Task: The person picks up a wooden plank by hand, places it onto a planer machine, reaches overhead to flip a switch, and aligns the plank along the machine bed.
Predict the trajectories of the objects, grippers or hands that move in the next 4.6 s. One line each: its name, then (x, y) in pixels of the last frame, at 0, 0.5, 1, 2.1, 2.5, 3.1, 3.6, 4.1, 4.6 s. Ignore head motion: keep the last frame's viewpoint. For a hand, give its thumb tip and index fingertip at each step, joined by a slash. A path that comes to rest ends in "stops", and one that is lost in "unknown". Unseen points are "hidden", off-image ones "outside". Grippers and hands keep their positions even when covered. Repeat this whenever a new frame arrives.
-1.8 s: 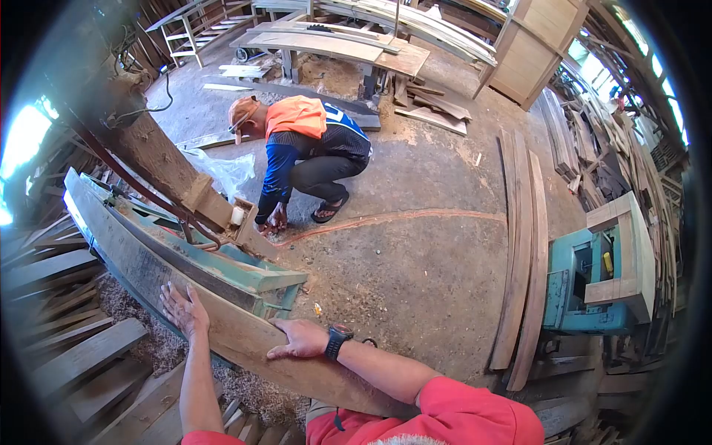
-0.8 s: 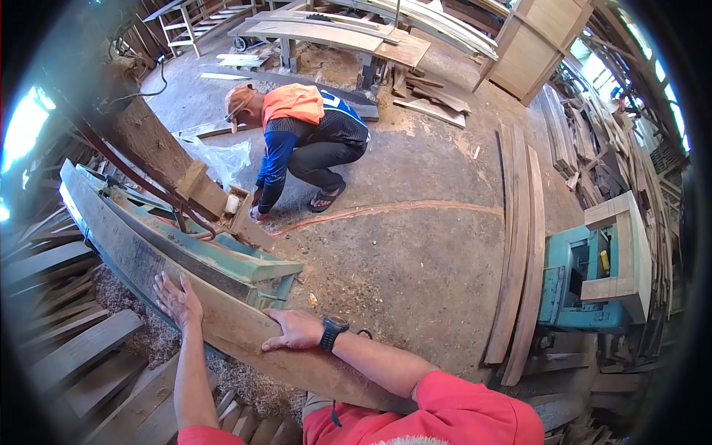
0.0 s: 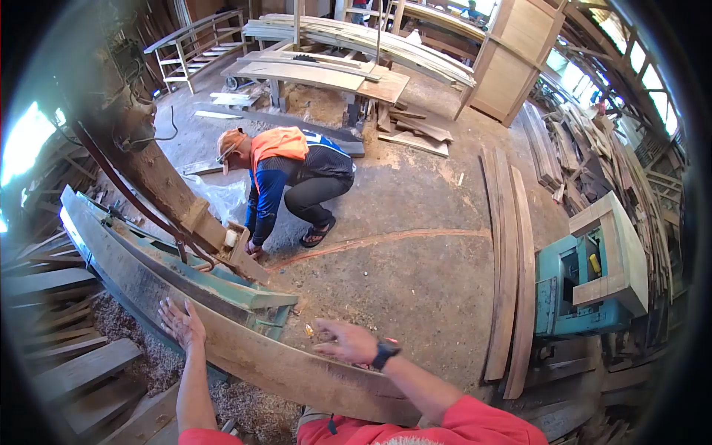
long wooden plank: (217, 339) (216, 339) (215, 343) (245, 365) (245, 366) (238, 362) (241, 360) (232, 357) (229, 355)
left hand: (186, 303)/(167, 299) (186, 303)/(167, 299) (181, 303)/(168, 299) (344, 351)/(338, 345) (342, 350)/(336, 345) (308, 377)/(318, 367) (283, 382)/(293, 376) (273, 360)/(280, 356) (277, 361)/(282, 357)
right hand: (316, 352)/(319, 323) (372, 374)/(377, 362) (375, 372)/(380, 363) (381, 371)/(383, 368) (383, 372)/(382, 366) (393, 371)/(388, 360) (406, 375)/(404, 374) (412, 374)/(410, 368) (413, 376)/(412, 370)

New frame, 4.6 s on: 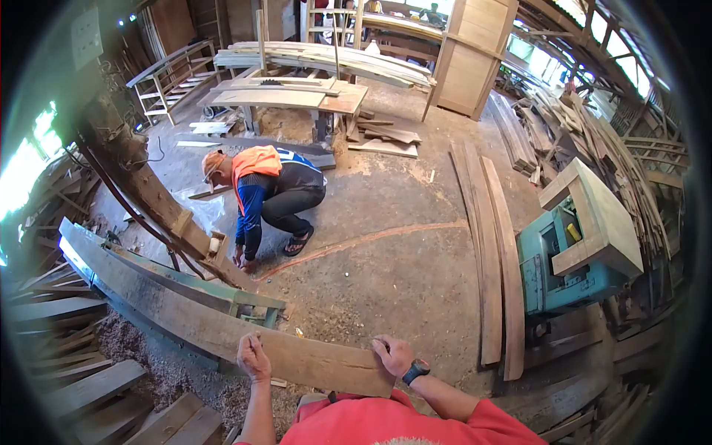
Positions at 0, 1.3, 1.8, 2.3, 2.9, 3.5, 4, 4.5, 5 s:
long wooden plank: (211, 330) (218, 332) (221, 334) (231, 339) (239, 337) stops
left hand: (253, 336)/(258, 335) (193, 310)/(192, 309) (198, 315)/(193, 309) (208, 310)/(195, 306) stops

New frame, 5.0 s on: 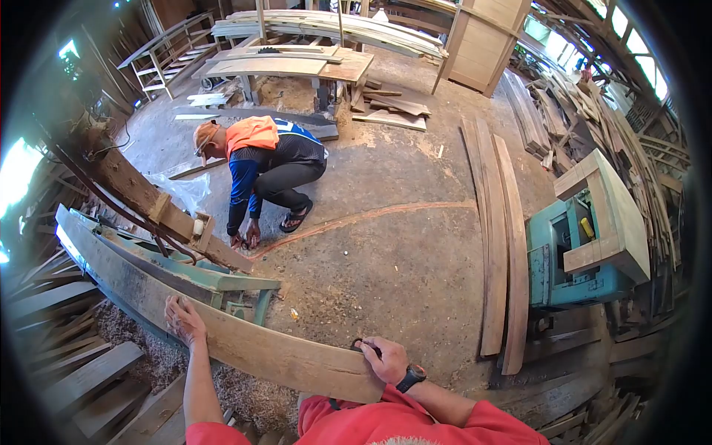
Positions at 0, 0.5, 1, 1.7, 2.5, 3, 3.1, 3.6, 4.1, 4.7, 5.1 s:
right hand: (364, 348)/(365, 343) (363, 348)/(365, 342) (398, 375)/(390, 371) outside (350, 334)/(348, 328) (342, 348)/(347, 330) (342, 348)/(348, 330) (343, 348)/(350, 336) (342, 350)/(351, 338) (341, 352)/(351, 342) (344, 347)/(352, 338)

